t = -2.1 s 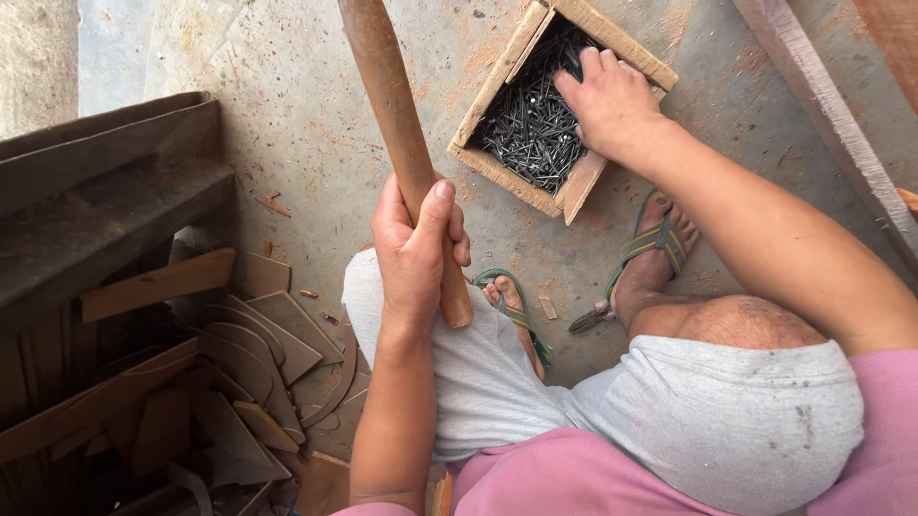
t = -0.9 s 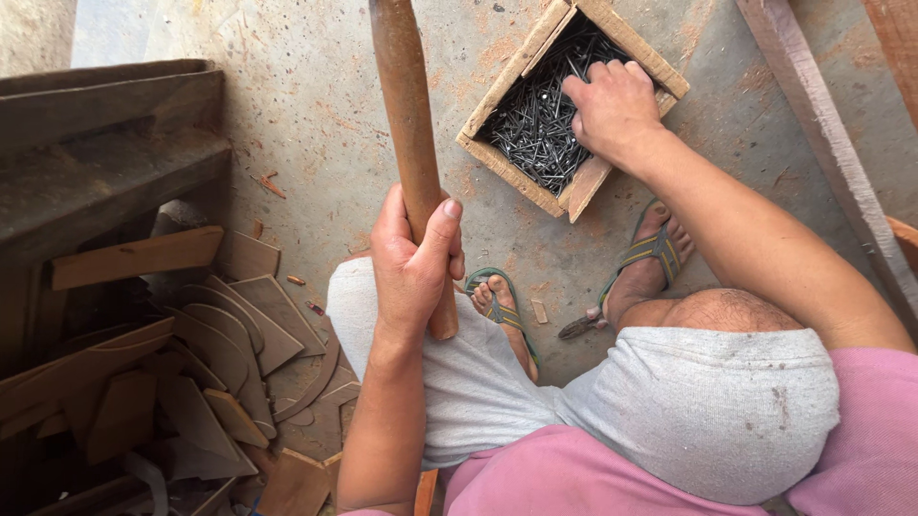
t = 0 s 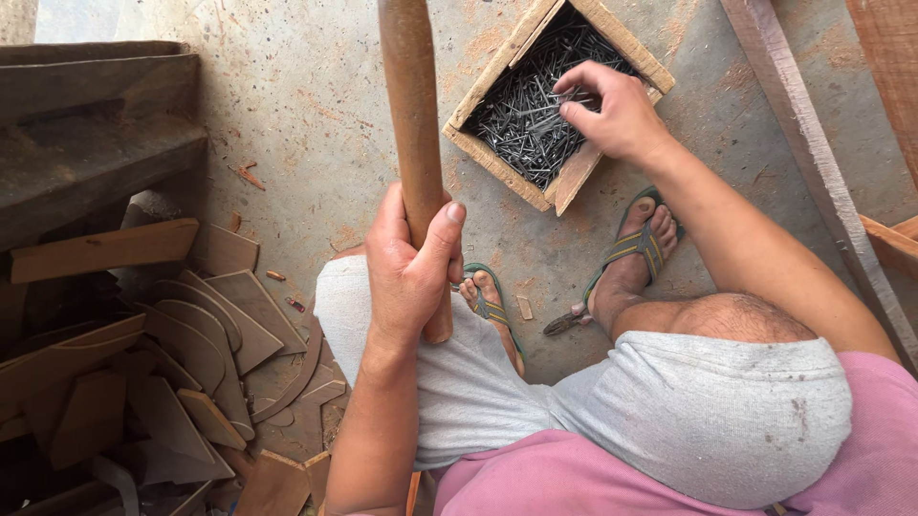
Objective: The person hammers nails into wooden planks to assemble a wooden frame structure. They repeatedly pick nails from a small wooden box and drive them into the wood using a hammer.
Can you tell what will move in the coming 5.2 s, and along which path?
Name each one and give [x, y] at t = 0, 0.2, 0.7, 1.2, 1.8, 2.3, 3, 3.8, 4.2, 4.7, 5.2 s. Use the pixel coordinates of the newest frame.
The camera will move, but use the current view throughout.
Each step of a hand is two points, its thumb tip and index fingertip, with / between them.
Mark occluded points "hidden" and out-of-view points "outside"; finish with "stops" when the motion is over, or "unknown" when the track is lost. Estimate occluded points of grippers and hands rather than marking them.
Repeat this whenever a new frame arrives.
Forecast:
hammer with wooden handle: [415, 122] [407, 119] [404, 128] [408, 140] [419, 150] [435, 164] [380, 264] outside outside outside [677, 424]
handful of steel nails: [579, 97] [566, 90] [567, 98] [567, 107] [569, 118] [563, 131] [582, 237] outside outside outside outside
steel nail: hidden hidden hidden hidden hidden hidden hidden hidden outside outside [706, 495]
left hand: [458, 204]/[446, 205] [449, 205]/[439, 199] [445, 214]/[435, 208] [447, 222]/[436, 222] [452, 230]/[441, 230] [463, 237]/[452, 227] [450, 310]/[439, 301] outside outside outside [681, 477]/[685, 474]
right hand: [566, 111]/[563, 90] [562, 99]/[559, 55] [569, 66]/[547, 77] [570, 70]/[559, 93] [573, 89]/[561, 91] [575, 95]/[557, 100] [607, 205]/[583, 220] outside outside outside [724, 509]/[731, 503]

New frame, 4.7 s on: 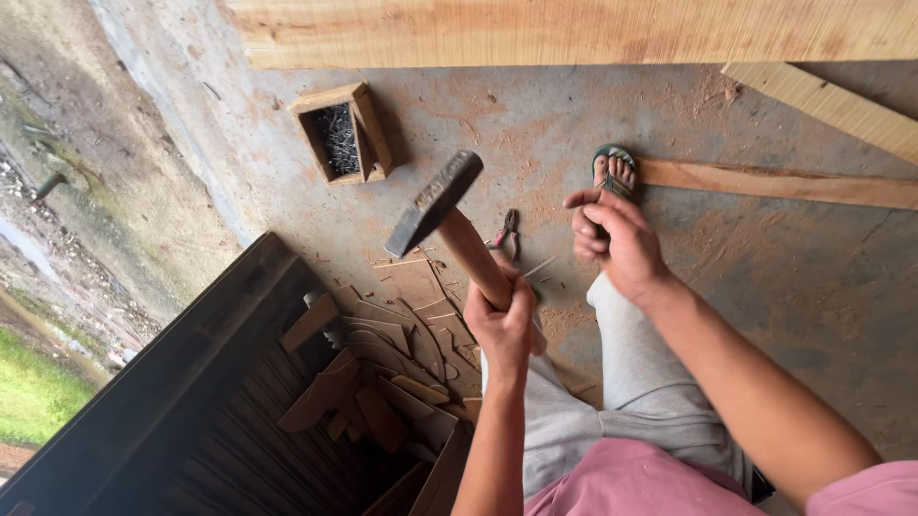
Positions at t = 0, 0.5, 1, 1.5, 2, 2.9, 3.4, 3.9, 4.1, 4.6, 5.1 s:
hammer with wooden handle: [469, 252] [460, 185] [447, 153] [432, 158] [447, 143] [485, 155] [499, 114] [481, 112] [469, 123] [486, 127] [494, 107]
handful of steel nails: [601, 229] [600, 164] [599, 99] [597, 35] [593, 41] [580, 45] [581, 44] hidden hidden hidden hidden
steel nail: [536, 268] [507, 205] [528, 129] [554, 34] [548, 40] [538, 41] [536, 37] [534, 33] [533, 31] hidden hidden
left hand: [523, 279]/[515, 280] [501, 208]/[493, 204] [499, 171]/[492, 172] [478, 169]/[472, 171] [491, 163]/[484, 165] [480, 178]/[460, 160] [484, 162]/[467, 134] [471, 158]/[454, 128] [465, 167]/[445, 143] [475, 160]/[458, 134] [480, 152]/[468, 124]
right hand: [588, 207]/[568, 206] [515, 204]/[510, 198] [530, 122]/[532, 120] [548, 28]/[556, 30] [547, 36]/[554, 38] [538, 40]/[547, 43] [541, 27]/[550, 39] [531, 40]/[547, 40] [541, 53]/[544, 9] [542, 50]/outside [538, 50]/outside

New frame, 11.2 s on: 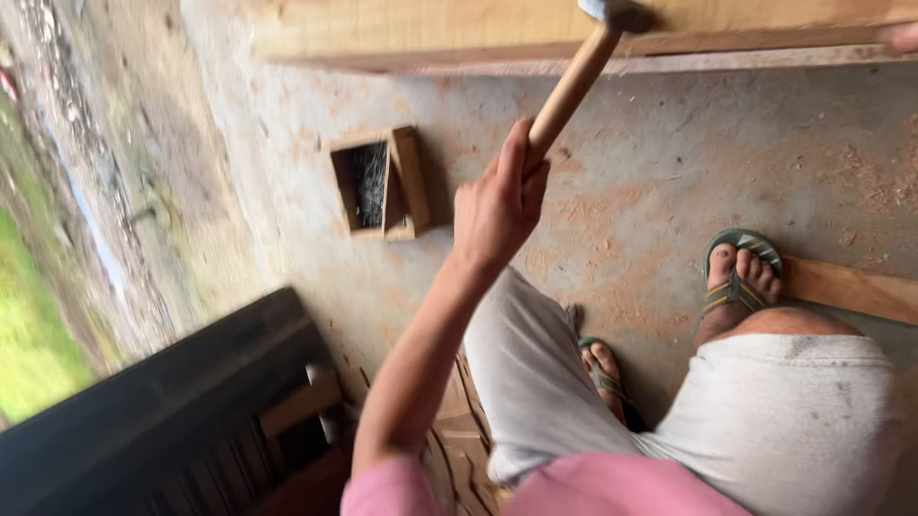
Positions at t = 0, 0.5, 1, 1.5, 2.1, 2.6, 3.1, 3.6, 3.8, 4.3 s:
hammer with wooden handle: [565, 97] [559, 81] [554, 214] outside outside outside outside outside outside outside
left hand: [534, 171]/[516, 121] [539, 160]/[522, 118] [577, 257]/[570, 241] outside outside outside outside outside outside outside

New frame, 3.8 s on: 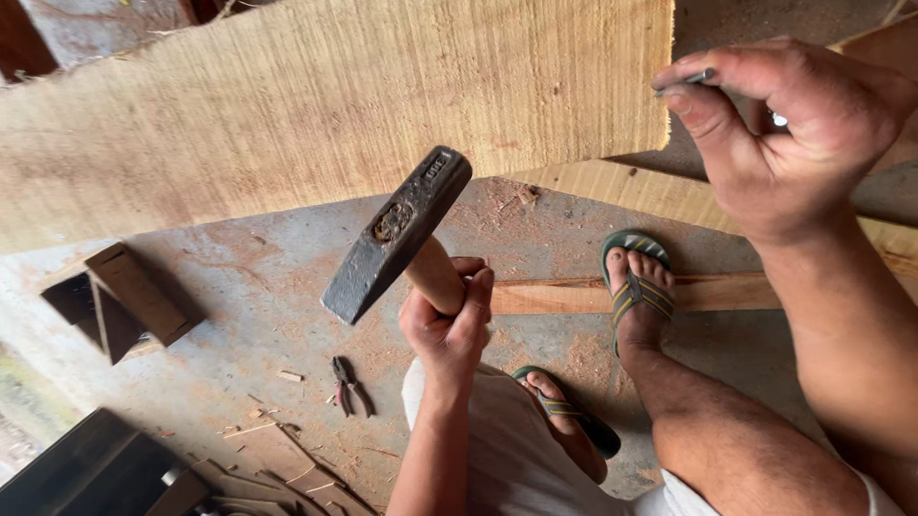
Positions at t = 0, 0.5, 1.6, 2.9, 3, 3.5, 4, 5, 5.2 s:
hammer with wooden handle: [429, 269] [421, 286] [524, 260] [490, 290] [516, 247] [385, 366] outside [513, 157] outside
steel nail: [686, 82] [682, 95] hidden hidden hidden hidden [668, 58] stops
left hand: [484, 274]/[477, 266] [468, 288]/[460, 283] [510, 308]/[470, 253] [464, 330]/[425, 292] [472, 316]/[436, 272] [469, 360]/[427, 298] [434, 340]/[430, 306] [471, 266]/[438, 212] [419, 417]/[377, 360]
right hand: [674, 100]/[699, 84] [679, 96]/[702, 72] [638, 73]/[656, 88] outside outside outside outside outside unknown

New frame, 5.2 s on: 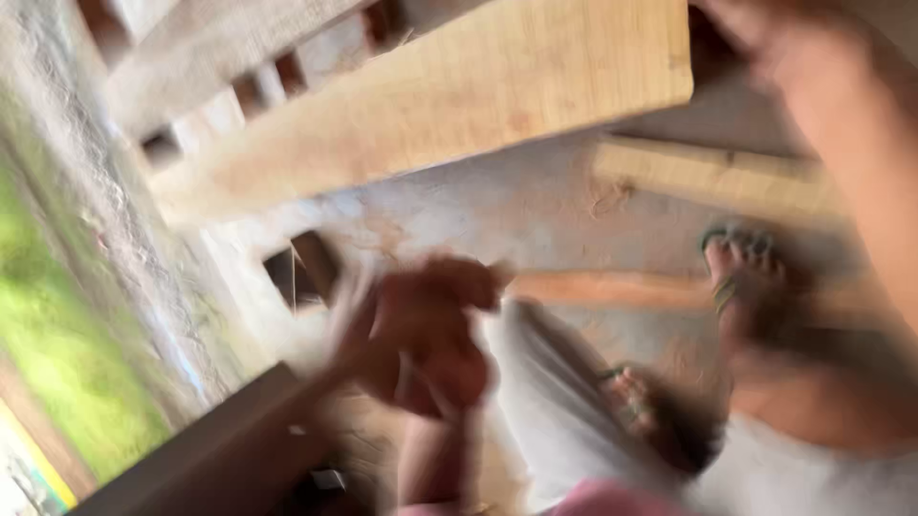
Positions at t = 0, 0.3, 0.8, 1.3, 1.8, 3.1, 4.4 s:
hammer with wooden handle: [344, 380] [548, 101] [474, 162] [537, 128] [551, 162] [432, 187] [448, 205]
handful of steel nails: hidden hidden hidden hidden hidden [833, 62] outside
left hand: [507, 266]/[486, 229] [546, 170]/[531, 160] [511, 237]/[494, 200] [533, 221]/[530, 215] [518, 230]/[520, 219] [448, 260]/[433, 262] [467, 282]/[454, 276]

